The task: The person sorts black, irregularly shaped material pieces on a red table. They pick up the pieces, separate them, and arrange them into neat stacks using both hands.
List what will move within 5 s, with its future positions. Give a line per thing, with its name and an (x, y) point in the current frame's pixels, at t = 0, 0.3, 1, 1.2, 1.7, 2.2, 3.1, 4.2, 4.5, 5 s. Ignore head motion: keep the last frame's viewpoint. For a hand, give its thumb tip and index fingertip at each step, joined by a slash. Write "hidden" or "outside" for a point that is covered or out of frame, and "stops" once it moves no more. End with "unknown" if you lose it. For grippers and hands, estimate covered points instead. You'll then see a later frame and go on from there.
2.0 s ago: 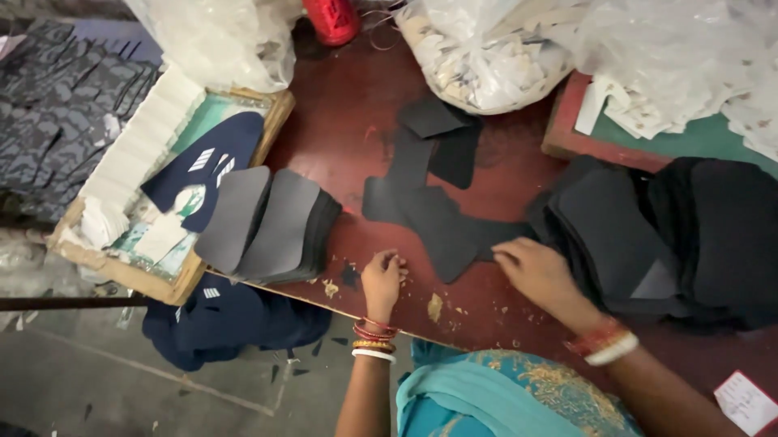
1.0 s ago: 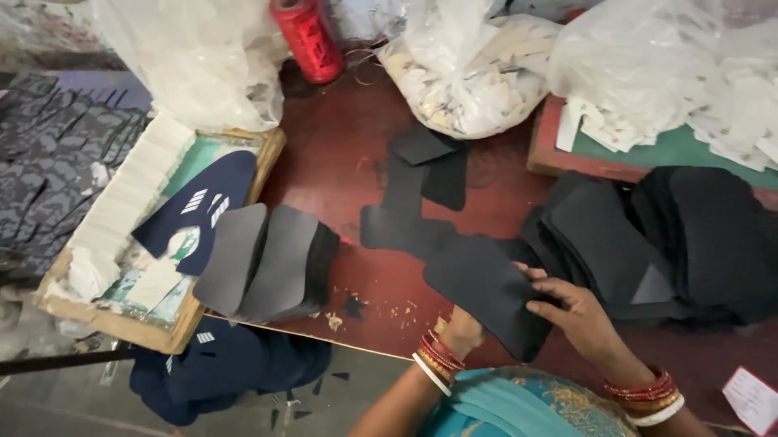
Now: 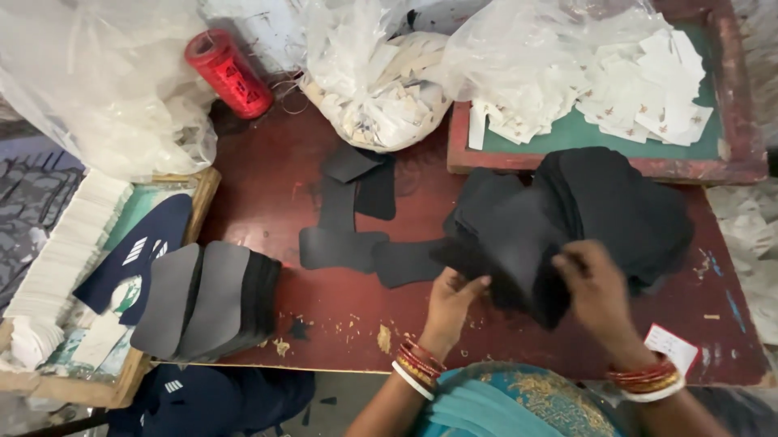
black material piece: (523, 249) (581, 207) (581, 207) (581, 207) (581, 207) (581, 207) hidden hidden hidden hidden
black material piece: (477, 265) (504, 276) (526, 231) (526, 231) (526, 231) hidden hidden hidden hidden hidden
black material piece: (408, 261) (408, 261) (419, 262) (422, 259) (429, 319) (501, 235) (501, 235) hidden hidden hidden
black material piece: hidden hidden hidden hidden (361, 302) (402, 300) (586, 208) stops
black material piece: (340, 249) (340, 249) (340, 249) (340, 249) (340, 249) (340, 249) (355, 243) (514, 225) stops
black material piece: (337, 204) (337, 204) (337, 204) (337, 204) (337, 204) (337, 204) (337, 204) (351, 208) (371, 253) (367, 278)
left hand: (484, 281)/(481, 267) (485, 285)/(478, 278) (391, 259)/(363, 261) (394, 259)/(377, 258) (384, 299)/(396, 289) (370, 297)/(346, 296) (320, 252)/(302, 244) (344, 207)/(328, 200) (360, 250)/(360, 238) (358, 267)/(388, 250)
right hand: (559, 261)/(566, 252) (611, 233)/(622, 215) (573, 230)/(582, 210) (551, 249)/(550, 229) (451, 308)/(440, 274) (511, 245)/(511, 216) unknown

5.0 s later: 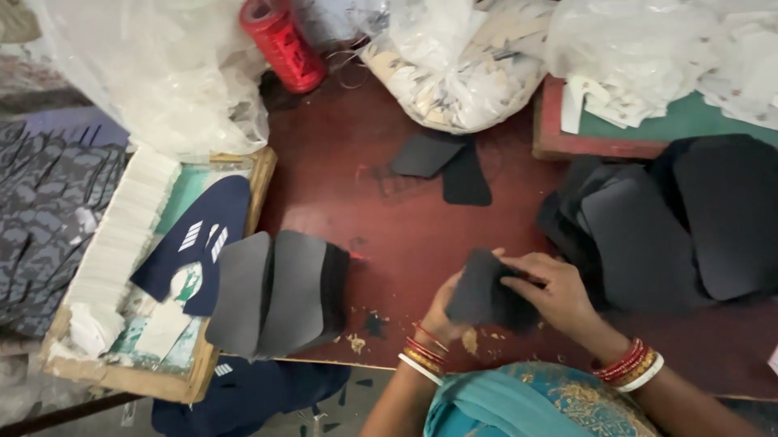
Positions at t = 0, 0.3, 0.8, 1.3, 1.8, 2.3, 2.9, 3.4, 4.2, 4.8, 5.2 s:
black material piece: (489, 291) (528, 283) (610, 291) (623, 271) outside (749, 203) stops
black material piece: hidden hidden hidden (694, 335) (724, 234) (687, 229) (687, 229) (687, 229) (687, 229) hidden hidden
black material piece: (424, 155) (424, 155) (424, 155) (424, 155) (424, 155) (456, 162) (552, 286) (581, 340) (583, 271) (596, 259) (611, 237)
left hand: (470, 276)/(499, 257) (523, 289)/(542, 254) (593, 299)/(600, 255) (602, 288)/(612, 275) (622, 236)/(602, 234) (458, 178)/(450, 156) (533, 272)/(523, 245) (566, 294)/(573, 264) (594, 279)/(609, 249) (546, 255)/(552, 234) (633, 241)/(575, 200)
right hand: (507, 285)/(502, 266) (550, 280)/(556, 261) (600, 298)/(589, 275) (654, 265)/(663, 259) outside (767, 231)/(772, 231) (581, 272)/(579, 248) (599, 295)/(595, 251) (618, 292)/(631, 272) (669, 268)/(680, 219) (607, 294)/(603, 250)

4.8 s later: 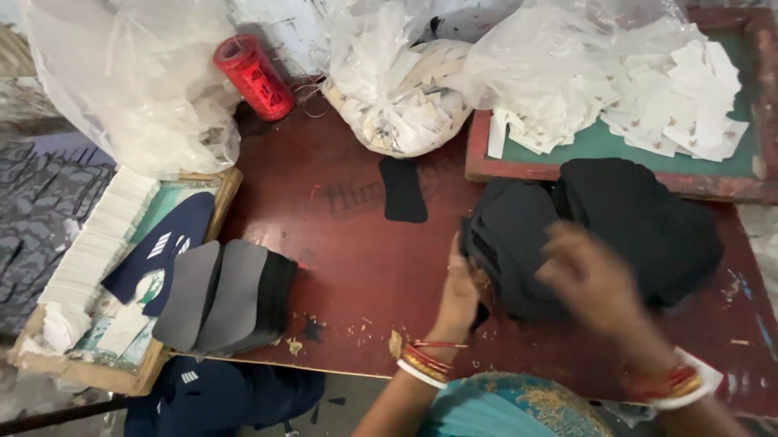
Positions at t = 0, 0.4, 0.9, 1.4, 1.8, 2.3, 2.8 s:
black material piece: (492, 267) (499, 246) (528, 230) (529, 233) (529, 233) hidden hidden
black material piece: (402, 189) (402, 189) (396, 170) (409, 173) (429, 218) (532, 256) (563, 331)
left hand: (451, 263)/(467, 247) (518, 250)/(480, 216) (438, 202)/(410, 183) (416, 197)/(414, 177) (418, 241)/(431, 201) (478, 302)/(519, 271) (515, 288)/(520, 253)
right hand: (546, 274)/(560, 232) (508, 301)/(508, 262) (546, 241)/(566, 199) (497, 251)/(516, 210) (512, 236)/(515, 205) (564, 217)/(546, 210) (555, 298)/(548, 255)

